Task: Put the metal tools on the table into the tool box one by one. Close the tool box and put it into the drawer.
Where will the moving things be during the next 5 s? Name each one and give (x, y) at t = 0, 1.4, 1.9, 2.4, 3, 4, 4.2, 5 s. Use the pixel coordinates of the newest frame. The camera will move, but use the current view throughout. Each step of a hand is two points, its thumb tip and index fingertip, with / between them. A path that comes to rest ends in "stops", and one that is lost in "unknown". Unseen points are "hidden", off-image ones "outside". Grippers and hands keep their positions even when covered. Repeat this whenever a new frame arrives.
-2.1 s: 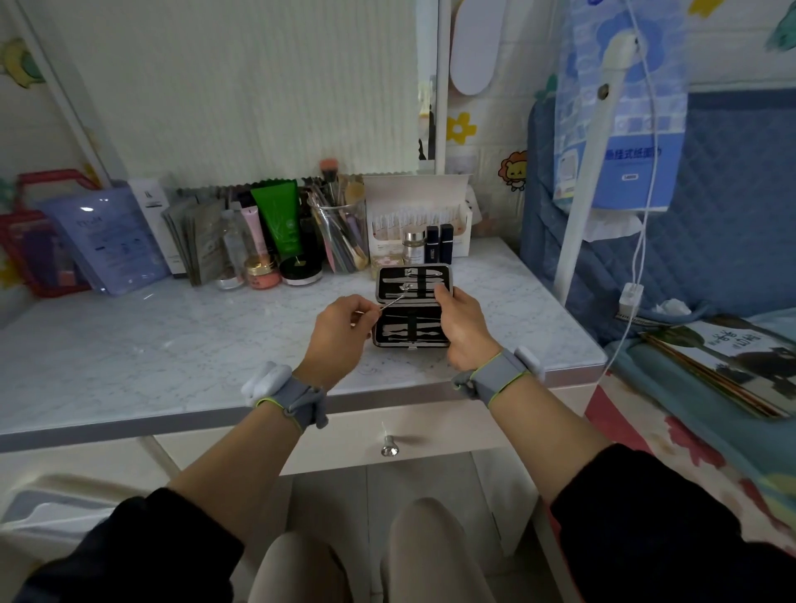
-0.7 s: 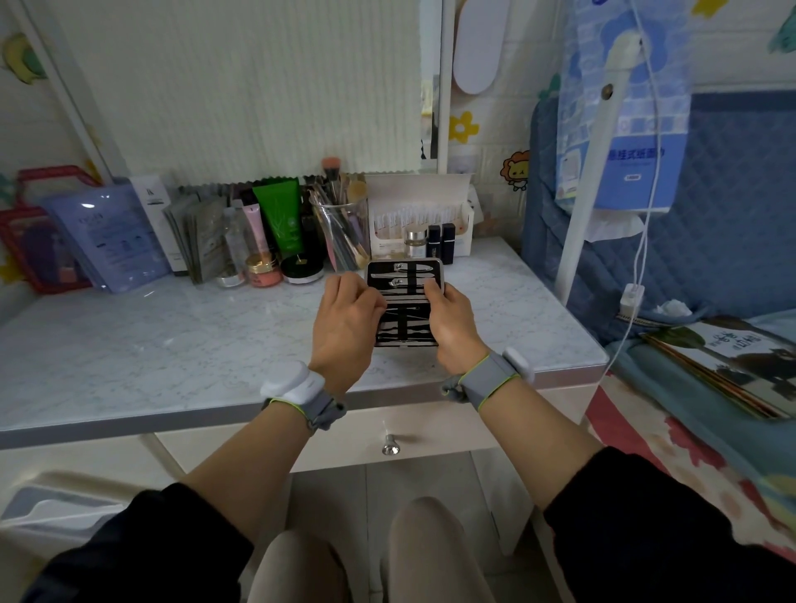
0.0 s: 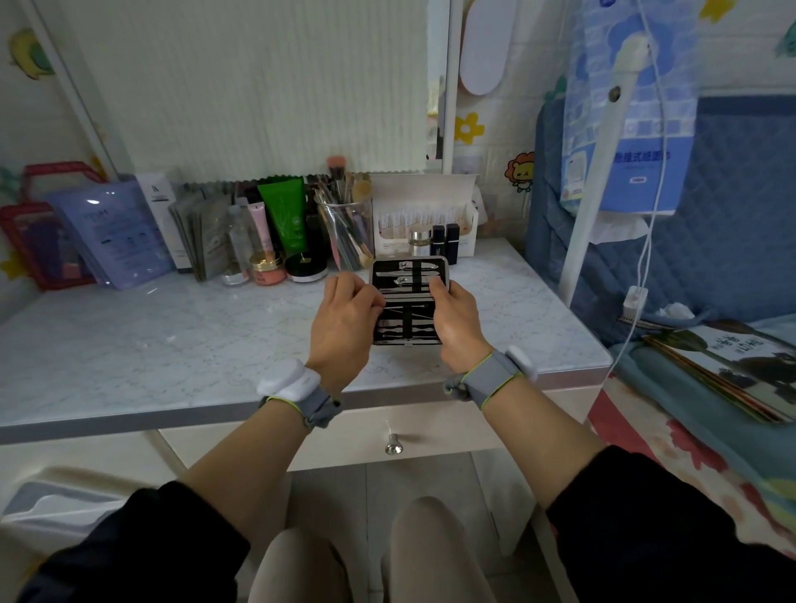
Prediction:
black manicure tool case: (409, 301) (410, 306) (407, 308) (405, 305) (386, 323) (383, 341) stops
left hand: (373, 305)/(373, 304) (383, 314)/(383, 314) (382, 308)/(379, 315) (375, 297)/(363, 300) (346, 312)/(352, 313) (353, 326)/(345, 321) (358, 344)/(348, 330) (371, 354)/(372, 328)
right hand: (431, 275)/(416, 290) (431, 283)/(418, 298) (428, 284)/(415, 298) (432, 285)/(418, 296) (416, 294)/(409, 288) (412, 325)/(390, 315) (415, 345)/(391, 325) (398, 352)/(385, 328)

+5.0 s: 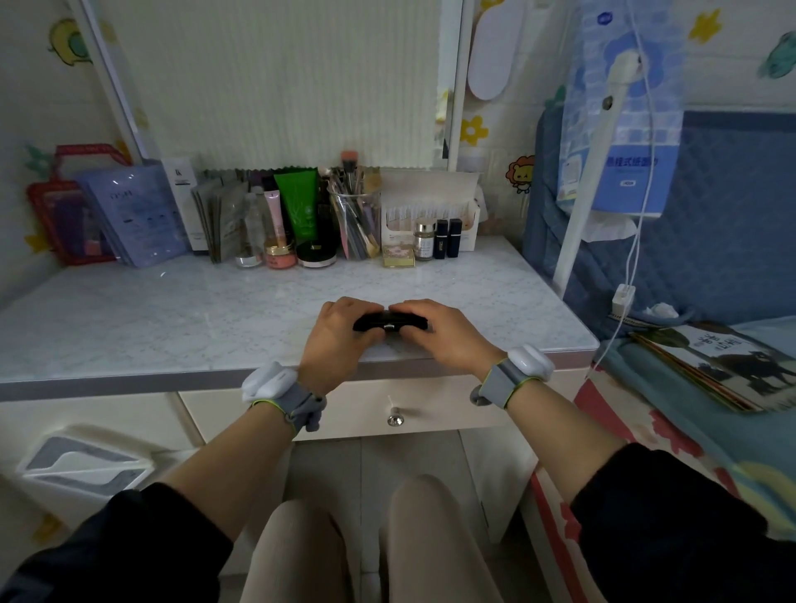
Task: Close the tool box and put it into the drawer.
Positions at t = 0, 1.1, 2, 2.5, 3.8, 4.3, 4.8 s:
white drawer with silver knob: (394, 407) (394, 407) (394, 407) (395, 408) (397, 434) (402, 497) (404, 520)
left hand: (379, 330)/(380, 307) (378, 325)/(387, 304) (377, 365)/(381, 360) (383, 415)/(398, 408) (381, 416)/(377, 391) (386, 479)/(380, 466) (388, 455)/(382, 450)
right hand: (404, 328)/(392, 308) (403, 322)/(389, 307) (417, 366)/(402, 367) (401, 416)/(391, 415) (400, 413)/(411, 406) (402, 463)/(419, 456) (395, 443)/(406, 434)

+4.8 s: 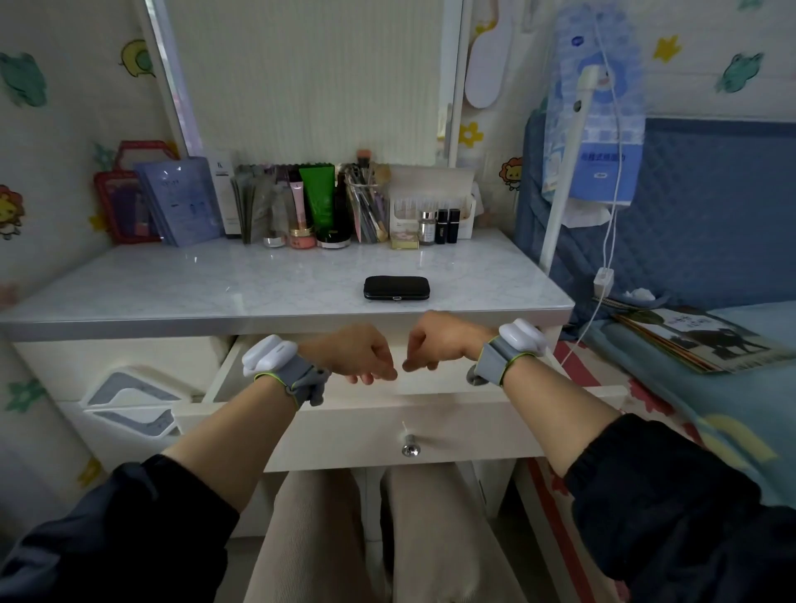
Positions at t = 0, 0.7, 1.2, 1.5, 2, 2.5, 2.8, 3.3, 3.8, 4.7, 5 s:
black manicure tool case: (397, 288) (395, 281) (394, 277) (394, 273) (400, 309) (400, 362) (397, 366) (395, 367) (401, 371) stops
white drawer with silver knob: (408, 430) (408, 430) (408, 430) (408, 430) (408, 430) (408, 430) (408, 430) (408, 430) (408, 430) (406, 403) (403, 385)
left hand: (396, 374)/(391, 373) (385, 297)/(384, 264) (384, 299)/(387, 268) (383, 300)/(385, 266) (389, 334)/(389, 297) (388, 386)/(389, 350) (381, 395)/(387, 359) (379, 399)/(385, 369) (398, 388)/(394, 365) (395, 379)/(397, 314) (389, 356)/(381, 295)
right hand: (402, 366)/(411, 364) (408, 300)/(407, 264) (408, 304)/(408, 285) (408, 303)/(407, 283) (417, 337)/(413, 314) (417, 391)/(417, 372) (417, 397)/(419, 384) (417, 401)/(412, 371) (402, 385)/(417, 375) (407, 379)/(406, 324) (404, 360)/(409, 308)

